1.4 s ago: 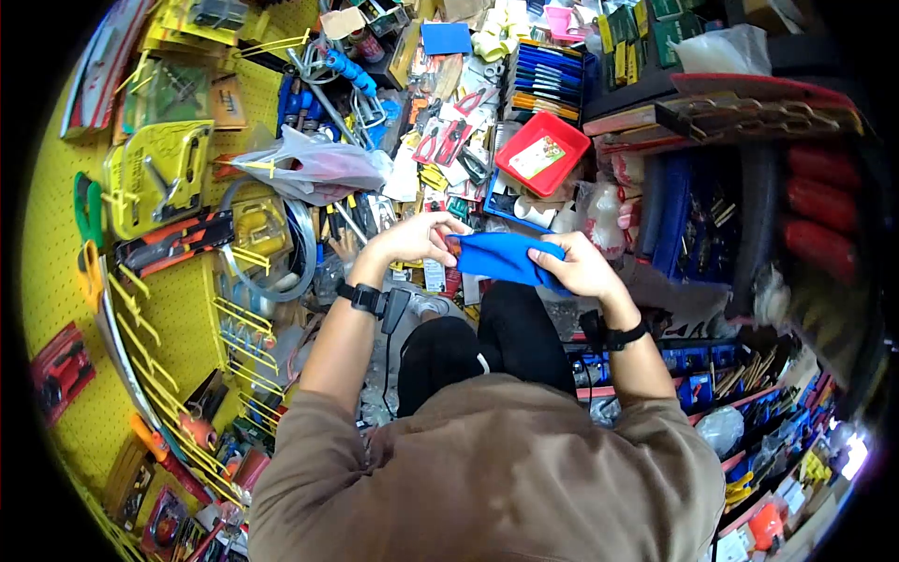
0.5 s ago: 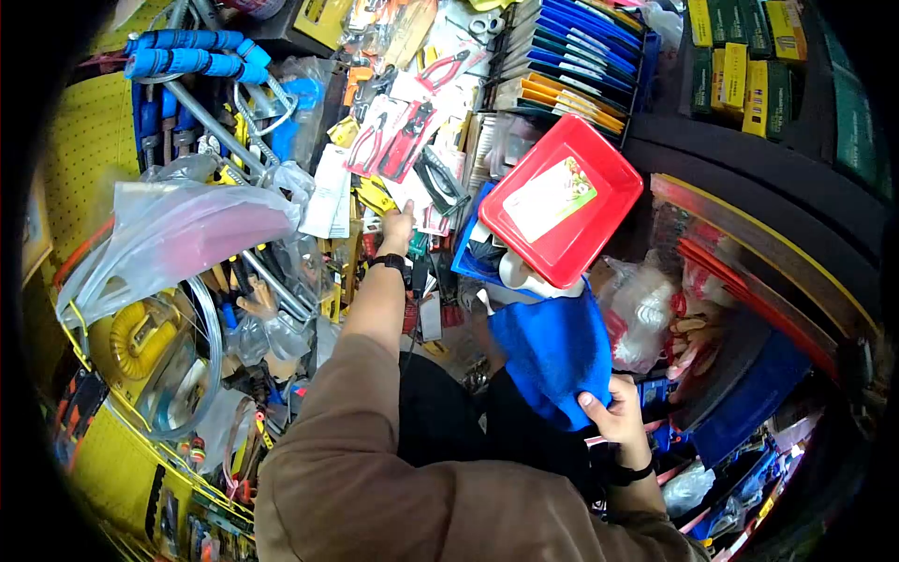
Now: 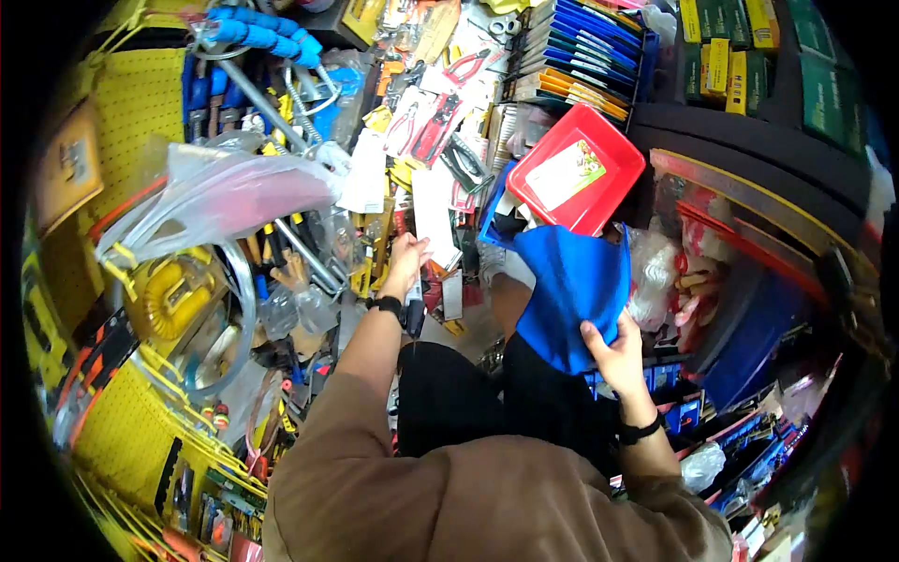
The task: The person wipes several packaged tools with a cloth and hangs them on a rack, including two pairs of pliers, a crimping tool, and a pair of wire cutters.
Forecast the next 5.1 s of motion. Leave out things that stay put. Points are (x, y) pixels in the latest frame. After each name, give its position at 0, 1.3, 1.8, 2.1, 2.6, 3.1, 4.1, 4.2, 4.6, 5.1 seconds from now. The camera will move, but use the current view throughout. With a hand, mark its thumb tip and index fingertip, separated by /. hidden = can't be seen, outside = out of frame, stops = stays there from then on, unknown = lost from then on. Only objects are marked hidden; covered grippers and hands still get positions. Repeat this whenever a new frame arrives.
red-handled pliers in gray blister pack: (433, 218) outside hidden hidden hidden hidden hidden hidden hidden hidden
left hand: (427, 237)/(418, 241) outside unknown

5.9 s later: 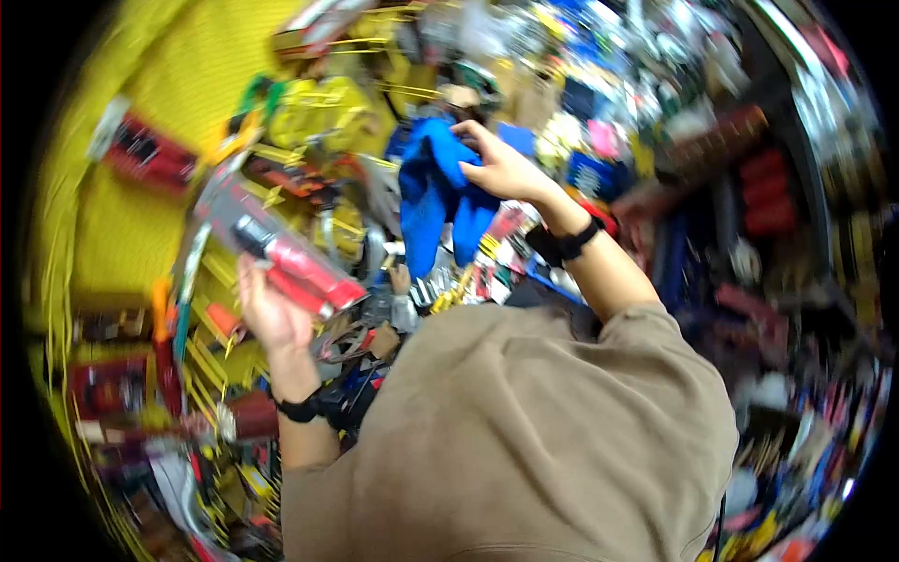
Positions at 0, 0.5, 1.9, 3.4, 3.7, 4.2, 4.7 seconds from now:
blue cloth: (440, 190) (586, 235) (568, 261) stops
red-handled pliers in gray blister pack: (277, 246) (396, 201) (241, 283) (295, 238) (321, 203) (489, 79) (487, 84)
left hand: (252, 257)/(254, 238) (368, 191)/(381, 180) (217, 292)/(240, 253) (253, 260)/(344, 216) (263, 243)/(367, 184) (539, 153)/(438, 110) (543, 203)/(466, 162)
right hand: (461, 162)/(450, 134) (590, 244)/(593, 231) (210, 224)/(197, 175) (274, 169)/(244, 129) (321, 142)/(311, 48) (509, 94)/(500, 29) (507, 80)/outside

